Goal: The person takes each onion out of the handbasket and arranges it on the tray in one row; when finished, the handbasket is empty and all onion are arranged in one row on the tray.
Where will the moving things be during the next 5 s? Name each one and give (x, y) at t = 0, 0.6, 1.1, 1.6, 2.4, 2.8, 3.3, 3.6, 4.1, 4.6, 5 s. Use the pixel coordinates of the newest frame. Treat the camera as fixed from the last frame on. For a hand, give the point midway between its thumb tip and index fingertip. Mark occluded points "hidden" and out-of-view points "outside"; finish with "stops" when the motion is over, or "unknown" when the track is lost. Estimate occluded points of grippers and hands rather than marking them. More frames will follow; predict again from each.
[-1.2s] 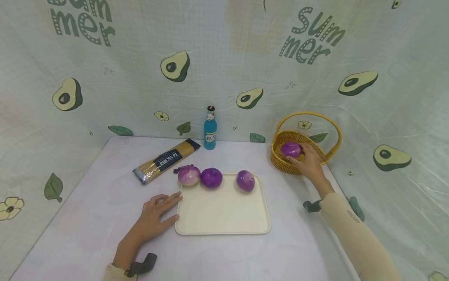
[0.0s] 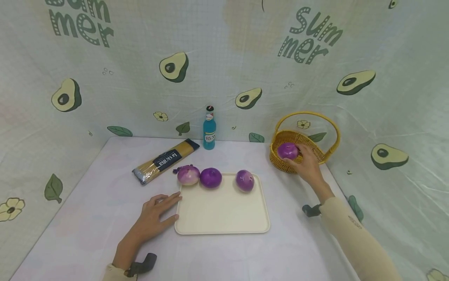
glossy purple onion: (288, 152) (287, 153) (286, 155) (282, 159) (276, 168) (272, 173) (267, 178) (265, 179) (260, 180) (256, 179) (254, 178)
purple onion with pale patch: (245, 180) (245, 180) (245, 180) (245, 180) (245, 180) (245, 180) (245, 180) (244, 180) (240, 180) (236, 180) (234, 180)
right hand: (294, 153) (294, 155) (292, 157) (287, 161) (282, 171) (279, 175) (273, 180) (271, 182) (266, 183) (261, 182) (259, 182)

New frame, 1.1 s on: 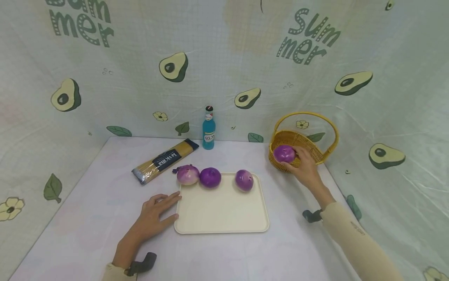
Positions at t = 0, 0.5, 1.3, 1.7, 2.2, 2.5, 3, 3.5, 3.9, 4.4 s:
glossy purple onion: (285, 155) (281, 159) (275, 168) (271, 173) (266, 177) (264, 179) (260, 179) (255, 178) stops
purple onion with pale patch: (244, 180) (244, 180) (244, 180) (244, 180) (244, 180) (243, 180) (239, 180) (235, 180) stops
right hand: (291, 156) (286, 160) (281, 170) (278, 174) (272, 180) (270, 182) (265, 182) (260, 182) stops

